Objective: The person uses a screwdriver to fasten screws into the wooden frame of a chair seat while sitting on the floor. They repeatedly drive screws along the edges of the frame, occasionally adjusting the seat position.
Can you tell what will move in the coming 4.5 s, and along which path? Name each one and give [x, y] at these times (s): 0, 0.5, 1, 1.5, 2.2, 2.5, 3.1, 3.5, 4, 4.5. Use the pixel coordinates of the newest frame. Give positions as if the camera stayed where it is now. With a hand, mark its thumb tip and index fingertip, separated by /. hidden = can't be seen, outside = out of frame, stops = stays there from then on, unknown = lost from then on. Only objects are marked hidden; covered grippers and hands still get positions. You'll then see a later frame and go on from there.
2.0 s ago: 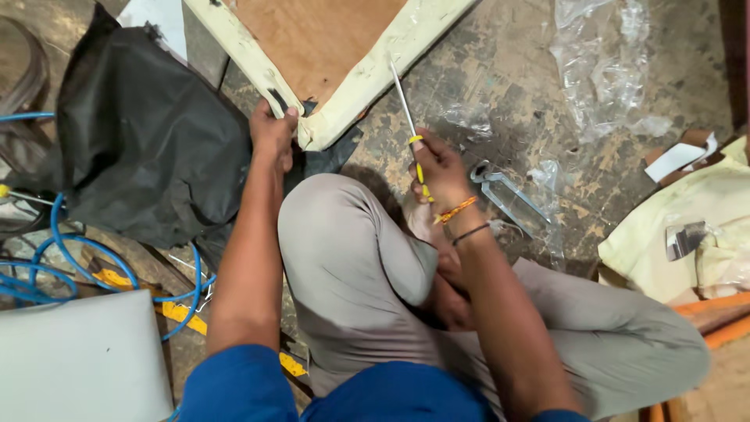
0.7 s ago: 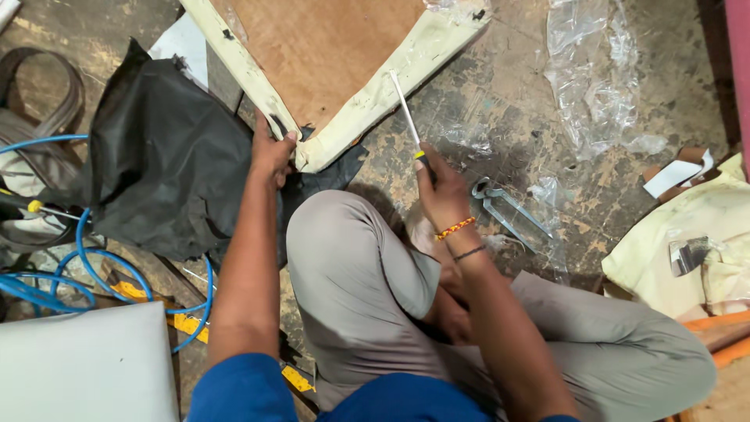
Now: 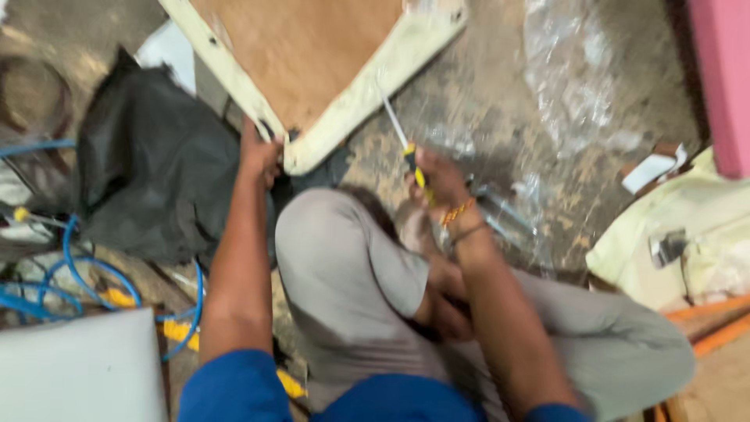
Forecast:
screwdriver with yellow and black handle: [405, 144] [400, 141] [417, 158] [407, 153] [420, 140] [410, 139] [409, 136] [416, 140] [419, 130] [407, 130]
plywood chair seat with cream upholstery: [311, 47] [318, 48] [320, 50] [315, 59] [324, 53] [323, 64] [319, 63] [317, 52] [316, 69] [307, 77]
right hand: [413, 164]/[410, 149] [407, 158]/[409, 140] [420, 179]/[422, 158] [407, 169]/[412, 153] [423, 154]/[424, 135] [413, 151]/[413, 139] [406, 158]/[410, 136] [417, 153]/[420, 131] [425, 147]/[423, 127] [403, 145]/[406, 128]

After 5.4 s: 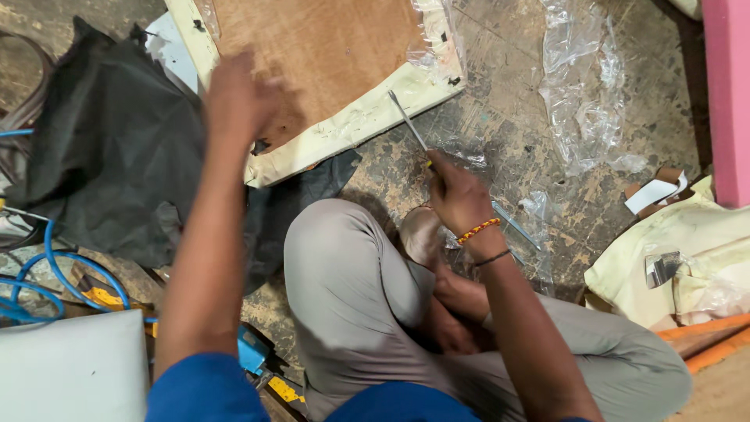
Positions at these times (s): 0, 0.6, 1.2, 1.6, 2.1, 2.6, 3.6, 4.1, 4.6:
screwdriver with yellow and black handle: [424, 150] [410, 153] [429, 153] [430, 154] [429, 151] [448, 171] [432, 177] [455, 171] [462, 162]
plywood chair seat with cream upholstery: [319, 56] [312, 57] [322, 69] [323, 78] [322, 83] [321, 78] [317, 73] [317, 80] [318, 81]
left hand: [280, 75]/[255, 46] [365, 146]/[345, 72] stops
right hand: [432, 176]/[429, 150] [416, 167]/[421, 144] [435, 177]/[432, 152] [435, 180]/[433, 155] [433, 179]/[431, 152] [449, 196]/[452, 172] [432, 195]/[434, 174] [462, 185]/[461, 172] [472, 174]/[473, 153]

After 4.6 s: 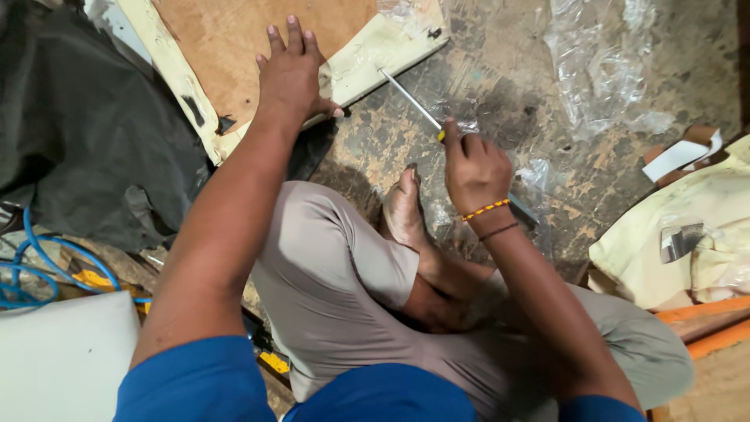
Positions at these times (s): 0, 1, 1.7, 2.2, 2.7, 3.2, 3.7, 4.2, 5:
screwdriver with yellow and black handle: [438, 129] [426, 118] [415, 121] [449, 133] [450, 161] [456, 167] [446, 167] [430, 164] [471, 150]
plywood chair seat with cream upholstery: [277, 40] hidden [280, 38] [272, 33] [265, 16] [263, 20] [263, 26] [259, 24] [256, 7]
right hand: [451, 143]/[450, 119] [434, 139]/[434, 115] [412, 142]/[418, 119] [451, 161]/[461, 133] [448, 184]/[464, 153] [453, 189]/[467, 162] [446, 189]/[454, 160] [435, 173]/[439, 157] [446, 168]/[459, 164]

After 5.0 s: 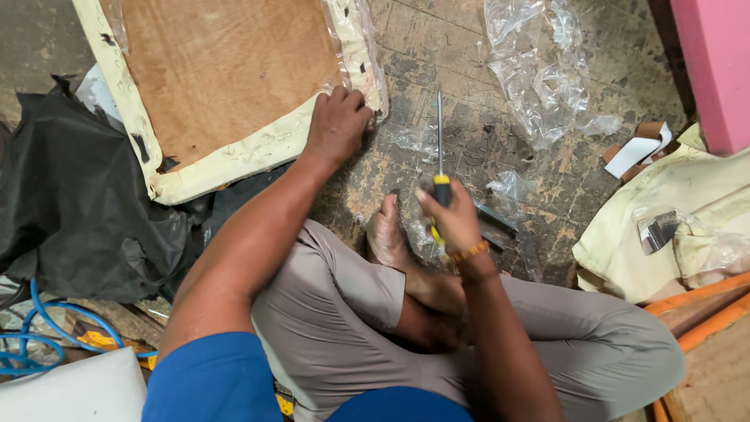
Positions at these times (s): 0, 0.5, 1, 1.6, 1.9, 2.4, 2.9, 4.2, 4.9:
screwdriver with yellow and black handle: [441, 171] [399, 70] [355, 61] [404, 210] [398, 201] [401, 203] [402, 200] [398, 199] [405, 188]
plywood chair seat with cream upholstery: [232, 73] [224, 68] [233, 65] [238, 85] [239, 90] [242, 109] [242, 107] [243, 130] [241, 123]
left hand: [363, 129]/[365, 119] [354, 134]/[364, 118] [348, 132]/[337, 121] [330, 116]/[336, 106] [334, 121]/[334, 109] [336, 124]/[343, 109] [336, 124]/[342, 110] [335, 123]/[337, 114] [350, 120]/[334, 109]
right hand: [420, 191]/[433, 185] [379, 101]/[407, 75] [348, 109]/[361, 75] [409, 232]/[414, 201] [403, 223]/[406, 197] [404, 220]/[402, 204] [405, 218]/[409, 198] [400, 215]/[404, 196] [425, 192]/[397, 193]

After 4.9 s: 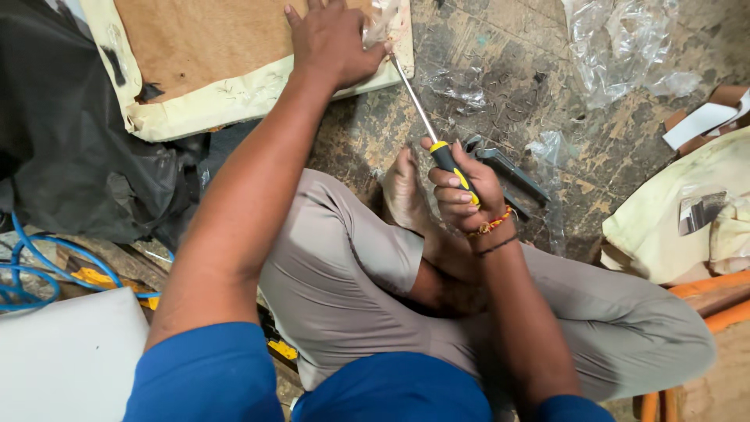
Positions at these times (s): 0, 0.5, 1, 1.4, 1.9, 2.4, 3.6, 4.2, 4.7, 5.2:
right hand: [457, 146]/[425, 144] [425, 176]/[429, 145] [428, 172]/[433, 143] [436, 168]/[437, 134] [438, 167]/[440, 132] [440, 165]/[437, 128] [426, 155]/[424, 130] [437, 169]/[437, 135] [444, 154]/[441, 124] [437, 153]/[437, 126]

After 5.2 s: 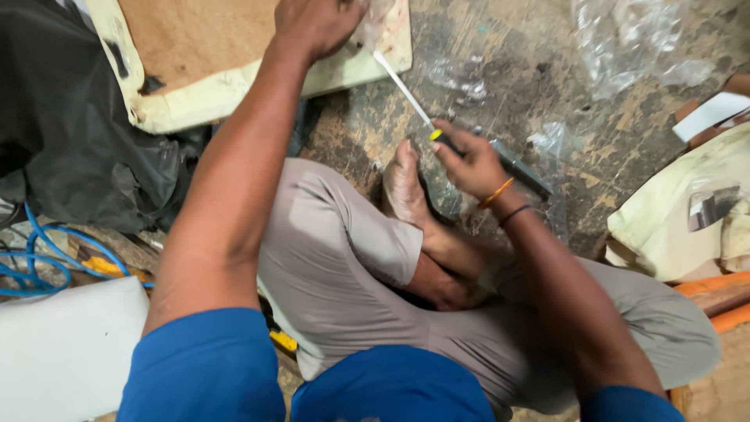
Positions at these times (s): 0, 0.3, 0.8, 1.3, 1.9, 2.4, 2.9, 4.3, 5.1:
screwdriver with yellow and black handle: [429, 127] [422, 126] [431, 143] [452, 78] [436, 125] [427, 125] [437, 123] [407, 126] [386, 145]
plywood chair seat with cream upholstery: [246, 35] [248, 32] [244, 23] [238, 3] [228, 1] outside outside [236, 1] [238, 3]
left hand: [369, 0]/outside [364, 2]/[353, 5] [383, 52]/[374, 5] [365, 24]/[363, 23] [334, 60]/[325, 57] [350, 152]/[355, 133] [334, 72]/[342, 59] [364, 109]/[376, 64] [366, 107]/[375, 71]
right hand: [438, 145]/[438, 118] [436, 143]/[420, 132] [435, 170]/[439, 136] [441, 106]/[462, 88] [439, 155]/[446, 118] [439, 154]/[433, 113] [452, 149]/[445, 113] [421, 164]/[415, 126] [386, 175]/[395, 143]

